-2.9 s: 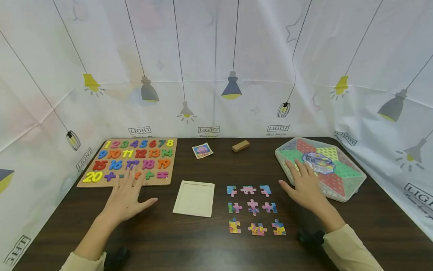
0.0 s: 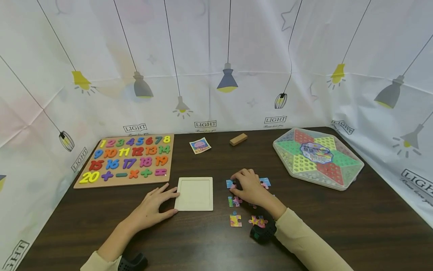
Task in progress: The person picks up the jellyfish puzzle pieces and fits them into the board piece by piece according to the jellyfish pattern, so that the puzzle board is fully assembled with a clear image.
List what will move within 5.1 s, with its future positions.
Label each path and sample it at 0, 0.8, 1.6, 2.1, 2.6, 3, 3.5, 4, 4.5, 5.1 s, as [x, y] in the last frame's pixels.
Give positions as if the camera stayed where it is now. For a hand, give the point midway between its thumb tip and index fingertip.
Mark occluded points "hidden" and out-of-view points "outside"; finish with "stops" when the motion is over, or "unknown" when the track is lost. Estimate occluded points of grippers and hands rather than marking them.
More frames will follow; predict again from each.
blue and pink corner puzzle piece: [231, 184] [229, 183] [219, 183] [205, 184] [194, 184] [187, 183] [185, 184] stops
right hand: [237, 183] [237, 179] [227, 178] [215, 179] [204, 179] [197, 177] [196, 178] [196, 179] [194, 180] [192, 183]

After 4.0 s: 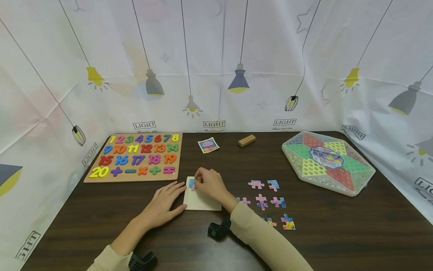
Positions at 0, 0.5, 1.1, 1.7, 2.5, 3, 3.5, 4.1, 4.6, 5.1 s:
right hand: [204, 179] [202, 180] [200, 182] [204, 180] [224, 174] [240, 172] [257, 173] [263, 179] stops

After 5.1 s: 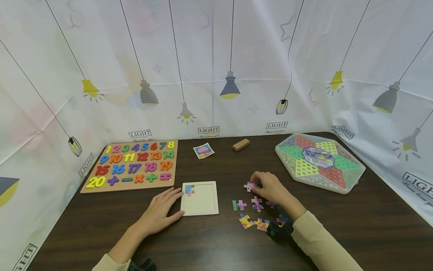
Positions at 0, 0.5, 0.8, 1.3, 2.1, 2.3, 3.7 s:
pink jellyfish head puzzle piece: [250, 186] [251, 186] [247, 186] [233, 185] [206, 186] [202, 186] [196, 188]
right hand: [257, 184] [258, 183] [255, 182] [242, 181] [215, 181] [210, 181] [206, 183]

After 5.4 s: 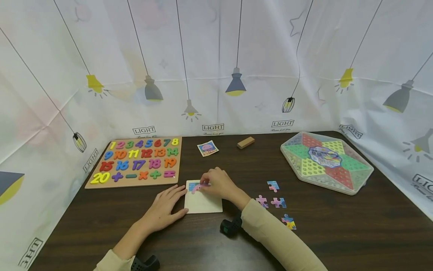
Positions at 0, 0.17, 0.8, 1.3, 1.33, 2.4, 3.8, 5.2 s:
right hand: [209, 185] [210, 184] [222, 179] [240, 174] [242, 173] [282, 178] [280, 183] [281, 176]

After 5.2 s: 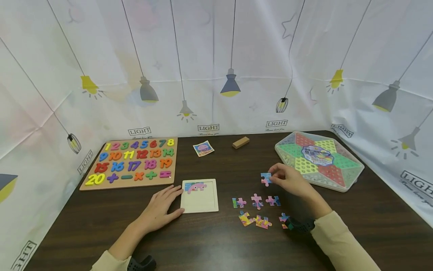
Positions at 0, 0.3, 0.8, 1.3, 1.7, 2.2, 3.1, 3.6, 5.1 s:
blue corner puzzle piece with pink tab: [267, 178] [254, 178] [235, 178] [219, 179] [211, 183] stops
right hand: [275, 174] [263, 174] [244, 174] [229, 175] [220, 179] [217, 179] [218, 180] [217, 183] [238, 190]

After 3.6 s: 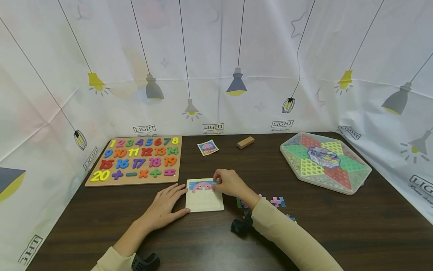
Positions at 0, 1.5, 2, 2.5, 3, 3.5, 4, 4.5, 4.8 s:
green and pink edge puzzle piece: [242, 203] [242, 203] [242, 203] [243, 203] [242, 202] [241, 198] [233, 198] [221, 196] [213, 196]
right hand: [221, 183] [242, 190] [249, 197] [252, 201] [251, 201] [249, 196] [241, 194] [230, 192] [222, 191]

